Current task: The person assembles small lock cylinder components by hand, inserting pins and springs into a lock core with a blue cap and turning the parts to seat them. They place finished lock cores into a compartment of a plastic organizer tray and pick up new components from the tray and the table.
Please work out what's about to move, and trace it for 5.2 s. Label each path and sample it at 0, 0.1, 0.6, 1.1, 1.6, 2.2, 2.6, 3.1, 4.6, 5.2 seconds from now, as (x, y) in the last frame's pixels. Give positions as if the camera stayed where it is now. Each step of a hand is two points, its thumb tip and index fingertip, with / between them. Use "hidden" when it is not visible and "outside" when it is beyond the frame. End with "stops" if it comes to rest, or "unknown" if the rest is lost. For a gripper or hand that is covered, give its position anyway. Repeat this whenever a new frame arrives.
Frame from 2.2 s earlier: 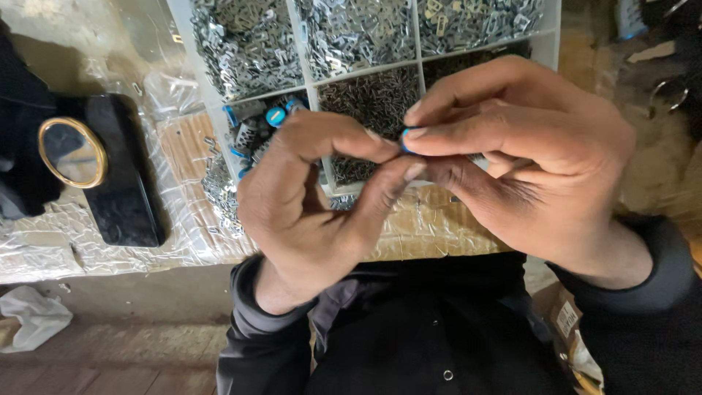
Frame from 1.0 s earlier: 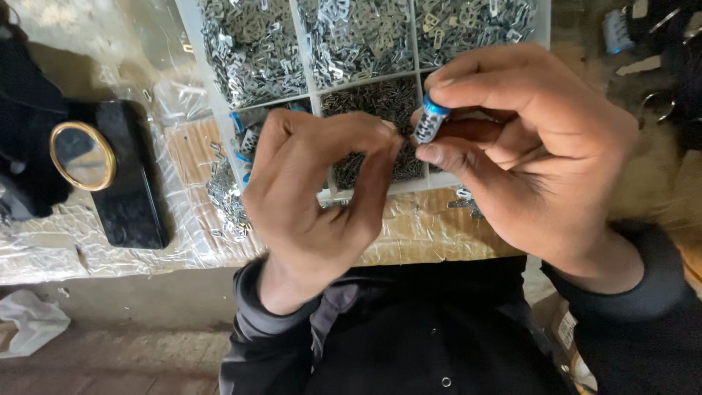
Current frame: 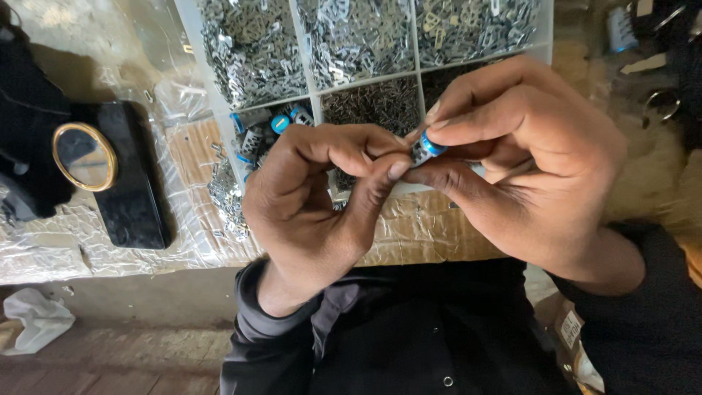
grey lock core with blue cap: (427, 148) (423, 147) (427, 127) (456, 152) (455, 280) (426, 270) (504, 275) (598, 193) (427, 294) (439, 293)
pair of black-headed keys on a ring: hidden hidden hidden hidden hidden outside (304, 297) (547, 227) stops
left hand: (393, 167)/(359, 166) (390, 170)/(357, 170) (391, 128)/(385, 118) (377, 173)/(379, 166) outside outside (334, 302)/(336, 289) (466, 254)/(473, 239) (318, 290)/(310, 290) (371, 304)/(375, 303)
right hand: (423, 164)/(442, 127) (427, 166)/(443, 128) (439, 145)/(442, 100) (455, 173)/(465, 115) (456, 296)/(465, 274) (423, 288)/(434, 265) (492, 290)/(514, 267) (579, 212)/(631, 188) (424, 311)/(427, 283) (440, 313)/(442, 276)

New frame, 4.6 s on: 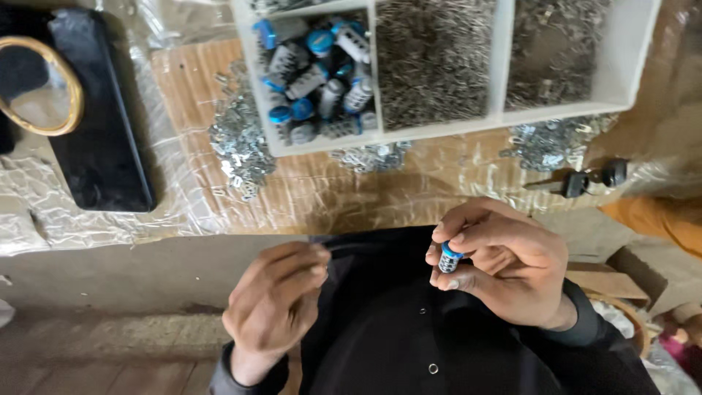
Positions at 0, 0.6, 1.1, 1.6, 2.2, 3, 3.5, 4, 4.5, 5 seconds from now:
grey lock core with blue cap: (450, 258) (464, 256) (415, 260) (441, 263) (482, 286) (471, 257) (468, 250) (477, 274) (446, 248) (461, 274)
left hand: (327, 259)/(321, 258) (387, 271)/(397, 269) (407, 276)/(429, 265) (424, 251)/(405, 219) (424, 219)/(397, 175) (475, 265)/(483, 251) (430, 218)/(417, 171) (412, 241)/(420, 223) (441, 254)/(450, 253) (454, 284)/(464, 282)
right hand: (445, 276)/(451, 246) (464, 276)/(469, 237) (429, 278)/(419, 248) (445, 275)/(442, 246) (481, 299)/(485, 265) (476, 270)/(475, 237) (462, 272)/(469, 227) (475, 293)/(479, 255) (450, 267)/(451, 228) (470, 289)/(459, 256)

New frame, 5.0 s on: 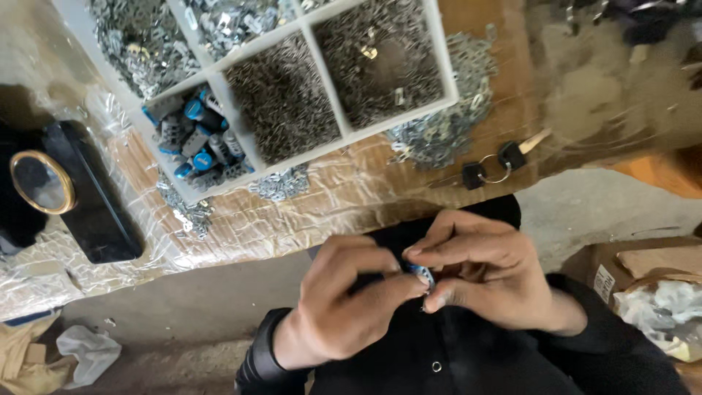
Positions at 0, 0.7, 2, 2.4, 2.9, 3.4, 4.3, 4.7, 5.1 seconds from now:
grey lock core with blue cap: (422, 276) (443, 250) (460, 256) (416, 253) (449, 257) (439, 251) (461, 266) (515, 189) (335, 271)
pair of black-headed keys on a ring: (493, 168) (493, 168) (493, 168) (493, 168) (493, 168) (493, 168) (493, 168) (329, 287) (250, 305)
left hand: (406, 288)/(408, 284) (375, 242)/(374, 238) (396, 223)/(395, 209) (404, 268)/(399, 266) (408, 214)/(398, 184) (370, 255)/(362, 256) (448, 280)/(449, 235) (391, 279)/(367, 250) (296, 319)/(276, 299)
right hand: (435, 290)/(417, 258) (443, 266)/(442, 231) (462, 274)/(464, 238) (434, 268)/(422, 233) (456, 276)/(451, 235) (443, 268)/(440, 229) (472, 294)/(463, 261) (507, 203)/(510, 181) (367, 255)/(357, 235)

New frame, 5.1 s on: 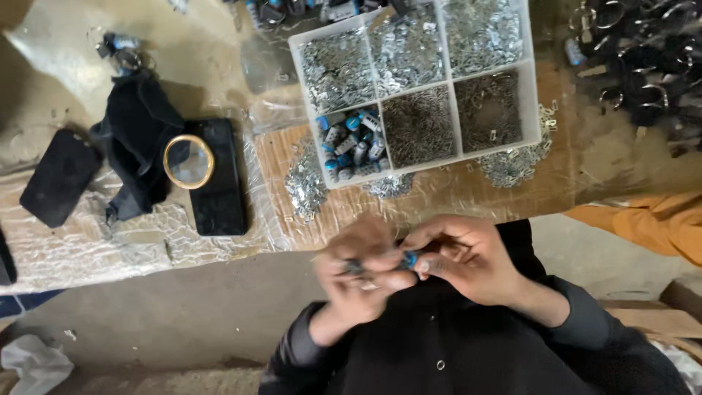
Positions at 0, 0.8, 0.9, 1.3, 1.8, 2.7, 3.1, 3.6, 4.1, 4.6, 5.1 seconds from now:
grey lock core with blue cap: (409, 261) (447, 292) hidden hidden hidden hidden hidden hidden hidden hidden hidden
grey lock core with blue cap: hidden hidden hidden (431, 175) (471, 119) (454, 143) (458, 121) (453, 133) (449, 127) (445, 135) (453, 116)
pair of black-headed keys on a ring: (364, 270) (422, 304) hidden hidden hidden hidden hidden hidden hidden hidden hidden
left hand: (396, 286)/(378, 270) (421, 325)/(437, 326) (390, 212)/(394, 192) (416, 191)/(423, 177) (422, 139)/(417, 127) (431, 146)/(420, 144) (412, 129)/(417, 111) (432, 140)/(407, 136) (428, 141)/(400, 141) (427, 144)/(403, 140) (419, 130)/(420, 118)
right hand: (423, 258)/(415, 241) (458, 315)/(427, 262) (466, 301)/(438, 223) (456, 191)/(427, 153) (484, 125)/(475, 98) (442, 160)/(462, 129) (449, 141)/(463, 100) (443, 147)/(460, 116) (445, 144)/(456, 105) (442, 144)/(456, 120) (450, 136)/(462, 95)

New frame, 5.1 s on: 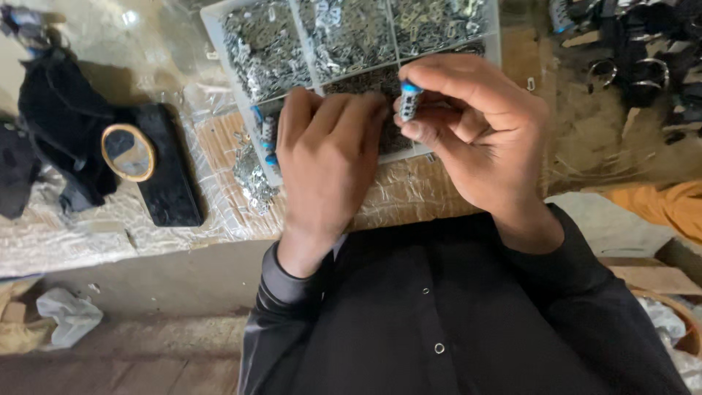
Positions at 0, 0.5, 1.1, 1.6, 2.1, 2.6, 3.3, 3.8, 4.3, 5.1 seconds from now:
grey lock core with blue cap: (409, 101) (404, 122) (398, 137) (406, 107) (403, 111) (401, 124) (404, 113) (406, 114) (412, 110) (381, 156)
left hand: (377, 113)/(374, 102) (385, 130)/(376, 121) (388, 132)/(363, 120) (376, 112)/(367, 92) (372, 128)/(353, 110) (382, 131)/(356, 127) (381, 119)/(360, 104) (395, 124)/(363, 108) (385, 126)/(371, 120) (365, 167)/(344, 138)
right hand: (408, 123)/(417, 77) (407, 127)/(408, 108) (394, 139)/(400, 113) (401, 124)/(413, 88) (402, 127)/(415, 94) (406, 132)/(416, 112) (403, 131)/(421, 100) (401, 121)/(416, 99) (415, 126)/(425, 98) (386, 163)/(386, 146)

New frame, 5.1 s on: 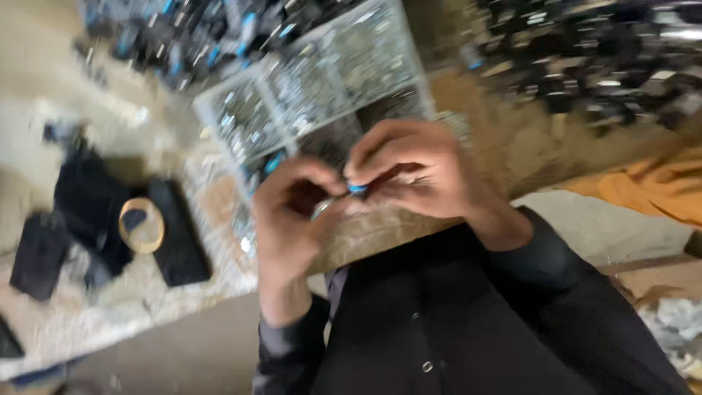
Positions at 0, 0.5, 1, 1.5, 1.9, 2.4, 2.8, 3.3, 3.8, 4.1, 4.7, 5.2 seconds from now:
grey lock core with blue cap: (358, 190) (482, 201) (470, 220) (563, 219) (506, 172) (463, 265) (435, 284) (434, 274) (423, 262) (416, 267) (431, 272) (429, 267)
pair of black-headed keys on a ring: hidden hidden hidden (491, 246) (480, 187) stops
left hand: (347, 202)/(324, 180) (560, 52)/(587, 19) outside (464, 247)/(467, 241) (403, 241)/(406, 229) (376, 259)/(367, 236) (394, 236)/(357, 204) (393, 256)/(372, 228) (408, 277)/(403, 274) (408, 271)/(405, 266) (391, 252)/(374, 222) (417, 271)/(413, 265)
right hand: (364, 195)/(358, 181) (474, 218)/(488, 193) (464, 236)/(475, 216) (543, 230)/(571, 191) (499, 197)/(521, 166) (469, 287)/(468, 247) (438, 302)/(432, 272) (440, 291)/(430, 262) (433, 278)/(425, 247) (428, 278)/(416, 252) (442, 291)/(429, 257) (435, 281)/(427, 253)

